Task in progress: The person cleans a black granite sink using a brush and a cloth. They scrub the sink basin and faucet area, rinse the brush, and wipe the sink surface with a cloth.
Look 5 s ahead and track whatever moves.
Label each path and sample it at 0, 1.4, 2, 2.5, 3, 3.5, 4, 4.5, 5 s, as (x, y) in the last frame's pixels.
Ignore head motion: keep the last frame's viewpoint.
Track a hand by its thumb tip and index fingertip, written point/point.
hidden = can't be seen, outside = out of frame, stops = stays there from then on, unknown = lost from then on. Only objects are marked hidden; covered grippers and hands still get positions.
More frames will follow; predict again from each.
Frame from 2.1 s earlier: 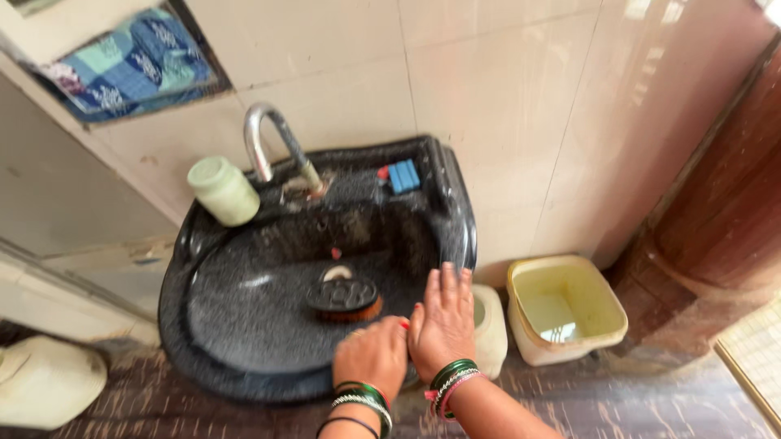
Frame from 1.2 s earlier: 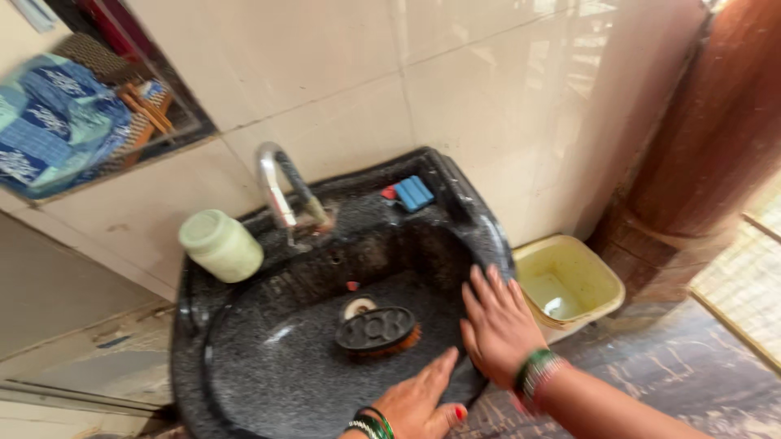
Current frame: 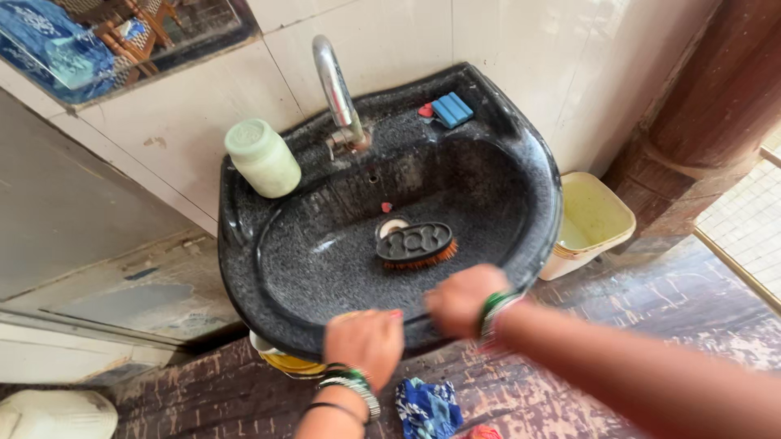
left hand: (391, 313)/(381, 334) (410, 286)/(406, 300) (409, 299)/(403, 306) (322, 293)/(289, 281) (289, 294)/(245, 285) (269, 275)/(237, 258) (215, 268)/(239, 251) (220, 251)/(255, 239) (227, 237)/(239, 230)
right hand: (449, 305)/(461, 311) (445, 271)/(460, 283) (461, 280)/(468, 284) (512, 229)/(515, 218) (442, 309)/(462, 321) (372, 346)/(377, 340) (231, 275)/(230, 241) (233, 256)/(242, 215) (241, 242)/(262, 205)

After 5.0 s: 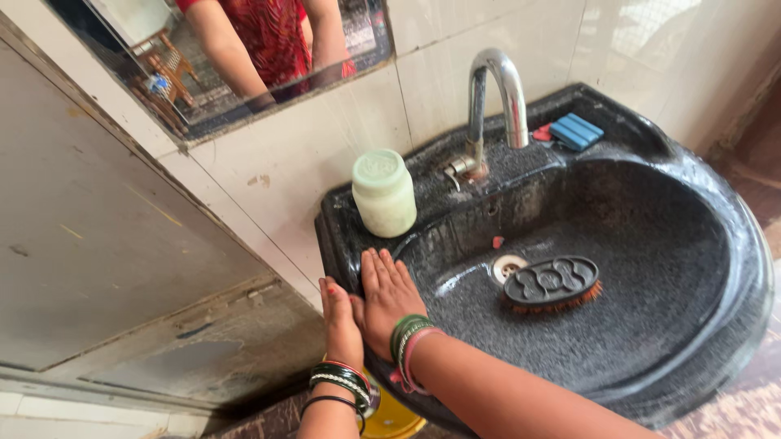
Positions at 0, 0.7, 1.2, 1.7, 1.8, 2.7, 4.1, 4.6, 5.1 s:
left hand: (329, 283)/(325, 273) (355, 269)/(335, 265) (377, 291)/(335, 278) (400, 322)/(357, 295) (406, 329)/(374, 300) (486, 360)/(474, 366) (577, 371)/(561, 373) (497, 364)/(485, 382) (432, 361)/(417, 353)
right hand: (347, 288)/(367, 244) (357, 312)/(370, 259) (375, 370)/(375, 316) (452, 396)/(480, 390) (500, 393)/(526, 398) (603, 343)/(626, 359) (599, 364)/(613, 377) (627, 336)/(642, 346) (663, 259)/(656, 247)

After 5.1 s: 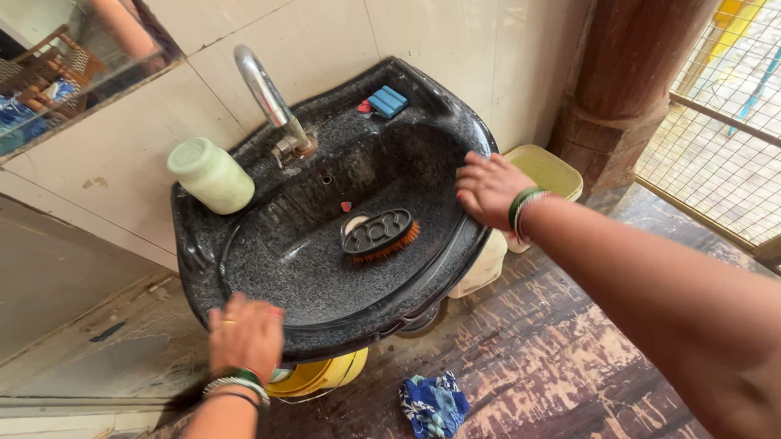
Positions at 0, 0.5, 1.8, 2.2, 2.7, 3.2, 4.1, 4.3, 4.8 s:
black oval scrub brush with orange bristles: (379, 234) (379, 234) (373, 235) (342, 271) (438, 190) (438, 208) (418, 249) (437, 228) (460, 212)
left hand: (279, 310)/(273, 308) (391, 291)/(381, 278) (282, 297)/(232, 289) (288, 295)/(251, 283) (309, 293)/(279, 276) (314, 290)/(270, 274) (315, 292)/(282, 279) (316, 292)/(284, 279) (362, 285)/(331, 267)
right hand: (458, 198)/(464, 190) (410, 285)/(432, 246) (370, 278)/(354, 227) (323, 295)/(337, 267) (444, 243)/(442, 209) (427, 241)/(421, 210) (409, 282)/(405, 221) (424, 264)/(418, 208) (441, 241)/(453, 180)

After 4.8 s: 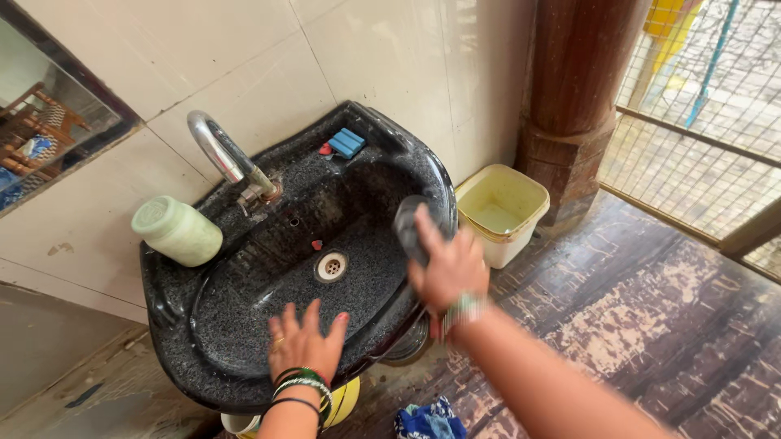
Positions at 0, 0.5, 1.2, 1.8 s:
black oval scrub brush with orange bristles: (425, 237) (429, 217) (398, 261) (401, 255)
left hand: (340, 316)/(309, 301) (358, 306)/(330, 288) (356, 303)/(324, 279) (354, 309)/(312, 280)
right hand: (412, 265)/(417, 206) (416, 255)/(424, 196) (393, 293)/(390, 230) (399, 290)/(390, 231)

